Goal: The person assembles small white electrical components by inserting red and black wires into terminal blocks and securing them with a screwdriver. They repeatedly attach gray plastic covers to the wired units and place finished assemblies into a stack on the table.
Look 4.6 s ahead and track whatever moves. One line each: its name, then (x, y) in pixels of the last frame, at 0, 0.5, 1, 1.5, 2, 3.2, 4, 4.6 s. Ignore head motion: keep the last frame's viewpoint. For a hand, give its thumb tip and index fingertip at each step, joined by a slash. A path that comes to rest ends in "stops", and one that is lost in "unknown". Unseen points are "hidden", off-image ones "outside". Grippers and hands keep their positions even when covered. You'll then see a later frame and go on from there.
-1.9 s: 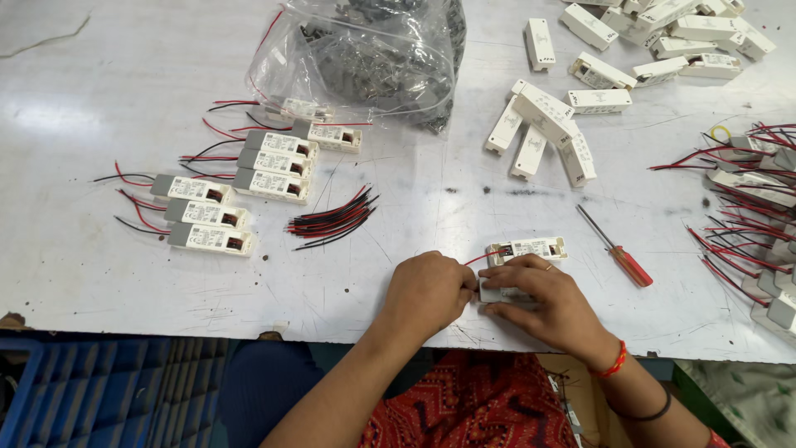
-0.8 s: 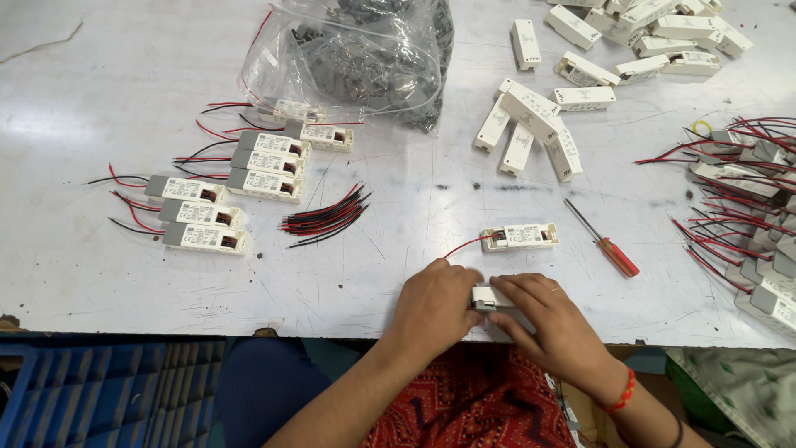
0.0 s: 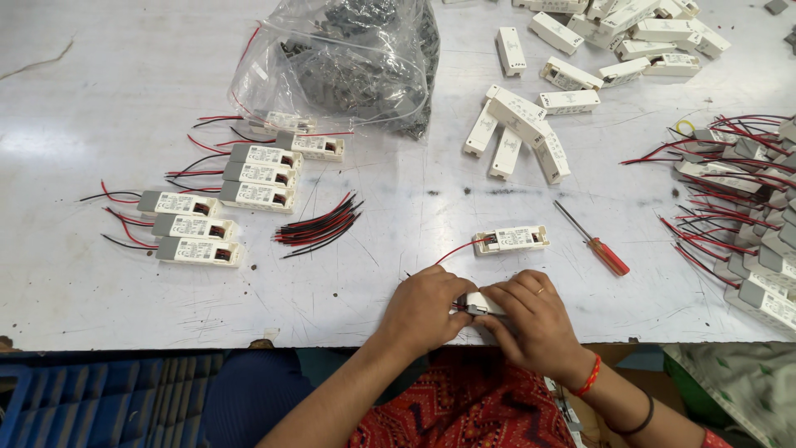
gray plastic cover: (475, 310) (478, 305) (482, 309) (482, 313) (510, 289) (516, 279) hidden hidden
white LED driver module: (510, 239) (510, 239) (510, 239) (510, 239) (510, 239) (510, 239) (490, 238) (488, 274)
left hand: (470, 319)/(472, 292) (472, 315)/(476, 285) (477, 316)/(479, 289) (483, 323)/(478, 300) (516, 325)/(478, 259) (499, 333)/(483, 285) (453, 260)/(456, 247) (407, 261)/(414, 257)
right hand: (482, 319)/(488, 289) (491, 317)/(491, 279) (492, 317)/(493, 285) (508, 324)/(498, 296) (530, 294)/(500, 287) (512, 296)/(512, 267) (684, 260)/(694, 250) (595, 261)/(606, 243)

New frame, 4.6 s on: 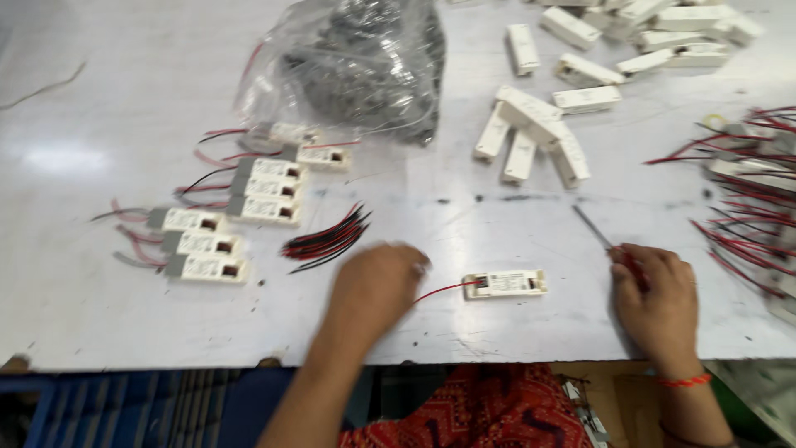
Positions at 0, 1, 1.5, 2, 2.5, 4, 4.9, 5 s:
red-handled screwdriver: (616, 251) (604, 255) (604, 255) (605, 253) (606, 255) (524, 262) (584, 233) (619, 220)
bundle of red and black wires: (327, 239) (349, 226) (351, 225) (352, 224) (330, 238) stops
short black wire: hidden hidden hidden hidden (455, 265) (483, 275) stops
left hand: (415, 273)/(422, 268) (342, 222)/(339, 219) (347, 216)/(344, 219) (343, 216)/(344, 219) (453, 267)/(454, 262) (464, 293)/(468, 294) (472, 286)/(473, 289) (473, 288)/(472, 292)
right hand: (616, 267)/(627, 248) (602, 269)/(614, 259) (603, 270)/(614, 260) (604, 265)/(624, 268) (620, 258)/(636, 237) (530, 266)/(546, 226) (581, 235)/(608, 190) (610, 221)/(620, 181)

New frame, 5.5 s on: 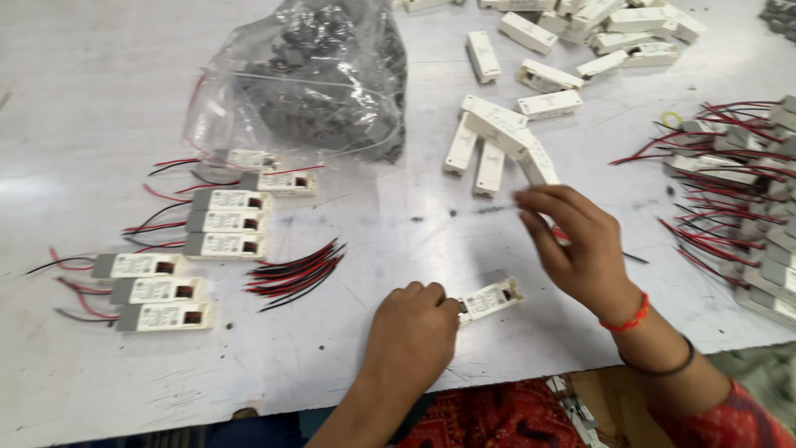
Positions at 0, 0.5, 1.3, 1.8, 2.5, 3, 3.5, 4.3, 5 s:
white LED driver module: (488, 300) (485, 303) (481, 308) (477, 305) (483, 301) (478, 302) (470, 302) (480, 312) (498, 316)
gray plastic cover: hidden hidden hidden (487, 280) (467, 302) (455, 309) (461, 319) (464, 328) (518, 316)
clear bag of gray covers: (307, 87) (317, 84) (303, 93) (319, 102) stops
short black wire: hidden hidden (450, 306) (442, 310) (442, 305) hidden hidden hidden (542, 250)
left hand: (453, 321)/(447, 325) (454, 325)/(449, 329) (442, 314)/(440, 314) (429, 318)/(434, 317) (436, 316)/(439, 312) (442, 315)/(439, 315) (458, 336)/(449, 301) (460, 334)/(458, 307) (496, 352)/(471, 305)
right hand: (525, 219)/(520, 198) (316, 66)/(310, 47) (302, 79)/(298, 76) (493, 286)/(494, 275) (475, 327)/(470, 298) (468, 330)/(459, 310) (474, 350)/(466, 305) (474, 335)/(473, 303) (560, 240)/(512, 285)

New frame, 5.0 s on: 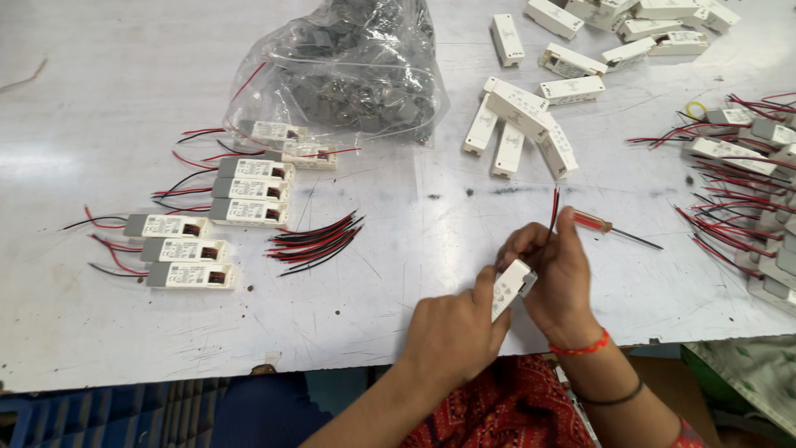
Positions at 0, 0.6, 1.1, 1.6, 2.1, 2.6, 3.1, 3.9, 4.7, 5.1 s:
white LED driver module: (509, 287) (511, 284) (514, 283) (515, 282) (513, 298) (635, 209) outside hidden hidden hidden
short black wire: (553, 218) (550, 213) (547, 209) (538, 212) hidden hidden hidden hidden hidden hidden
white LED driver module: (509, 149) (509, 149) (509, 149) (509, 149) (509, 149) (509, 149) (509, 149) (463, 263) (465, 282) (464, 276)
white LED driver module: (480, 127) (480, 127) (480, 127) (480, 127) (480, 127) (480, 127) (480, 127) (459, 238) (450, 239) (457, 252)
white LED driver module: (517, 101) (517, 101) (517, 101) (517, 101) (517, 101) (517, 101) (517, 101) (515, 149) (457, 203) (458, 230)
left hand: (505, 315)/(483, 271) (486, 307)/(480, 283) (491, 310)/(485, 295) (490, 306)/(485, 288) (520, 323)/(491, 297) (527, 340)/(520, 274) (496, 309)/(495, 273) (448, 288)/(434, 238) (465, 310)/(418, 200) (458, 303)/(432, 219)
right hand: (573, 209)/(523, 251) (578, 194)/(540, 250) (567, 197)/(539, 252) (568, 185)/(536, 242) (544, 198)/(537, 250) (612, 243)/(629, 224) (787, 136)/outside (544, 172)/(545, 150) (490, 210)/(468, 199) (563, 165)/(575, 136)

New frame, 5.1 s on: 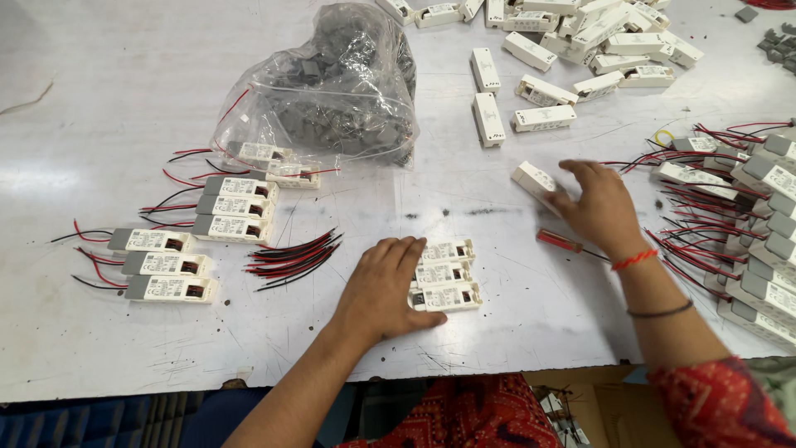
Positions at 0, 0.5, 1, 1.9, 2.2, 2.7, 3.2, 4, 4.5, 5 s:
red-handled screwdriver: (582, 249) (582, 249) (582, 249) (582, 249) (582, 249) (582, 249) (582, 249) (582, 249) (563, 263) (549, 275)
bundle of red and black wires: (295, 260) (295, 260) (295, 260) (295, 260) (295, 260) (295, 260) (295, 260) (295, 260) (314, 260) (334, 288)
white LED driver module: (445, 297) (455, 310) (458, 315) (460, 317) (461, 317) (468, 316) (468, 318) (458, 322) (475, 327) (475, 327)
white LED driver module: (439, 274) (448, 283) (448, 285) (451, 286) (451, 288) (454, 289) (458, 298) (451, 308) (464, 308) (464, 308)
white LED driver module: (439, 253) (447, 260) (449, 261) (453, 262) (452, 264) (451, 265) (452, 274) (446, 283) (460, 283) (460, 283)
white LED driver module: (540, 187) (448, 237) (442, 239) (447, 239) (446, 242) (443, 245) (444, 252) (441, 263) (452, 261) (452, 261)
white LED driver module: (489, 119) (489, 119) (469, 148) (437, 220) (437, 223) (433, 228) (438, 231) (435, 240) (445, 239) (445, 239)
white LED driver module: (544, 118) (544, 118) (544, 118) (530, 139) (487, 139) (417, 207) (427, 215) (423, 227) stops
left hand: (439, 324)/(417, 241) (449, 331)/(431, 236) (451, 335)/(429, 241) (451, 335)/(433, 245) (453, 334)/(434, 245) (465, 334)/(430, 236) (409, 237)/(387, 201) (380, 281)/(391, 232) (305, 257)/(301, 243) (329, 285)/(326, 283)
right hand: (543, 192)/(554, 166) (479, 230)/(459, 221) (493, 161)/(486, 150) (534, 161)/(536, 134) (488, 153)/(491, 127) (447, 207)/(431, 195) (517, 204)/(462, 195) (551, 250)/(495, 228) (566, 274)/(573, 263) (547, 286)/(564, 260)

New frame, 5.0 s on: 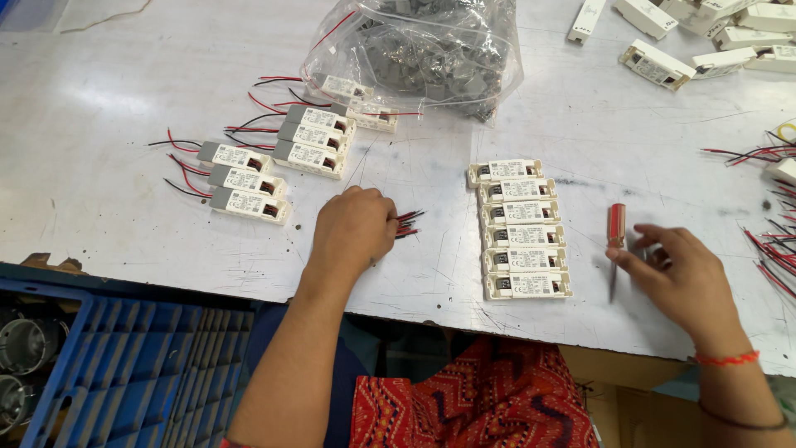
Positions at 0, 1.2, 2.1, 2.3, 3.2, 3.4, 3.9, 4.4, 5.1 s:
red-handled screwdriver: (616, 246) (590, 266) (568, 279) (560, 276) (594, 265) (595, 263) (595, 271) (610, 299) (591, 270)
white LED driver module: (527, 285) (541, 285) (539, 285) (539, 280) (530, 281) (530, 281) (530, 281) (561, 288) (544, 282)
short black wire: hidden (504, 287) (514, 280) (519, 277) (468, 274) (468, 274) (468, 274) (489, 277) (519, 281)
left hand: (393, 220)/(390, 219) (498, 287)/(488, 291) (503, 295)/(500, 294) (500, 293)/(502, 292) (393, 230)/(396, 230) (390, 227)/(393, 230) (505, 270)/(511, 267) (518, 265)/(524, 264) (503, 284)/(506, 284)
right hand: (611, 256)/(634, 233) (581, 280)/(645, 225) (558, 286)/(602, 253) (556, 282)/(596, 245) (588, 272)/(651, 229) (588, 271)/(656, 228) (590, 283)/(664, 237) (605, 301)/(668, 273) (581, 281)/(650, 239)

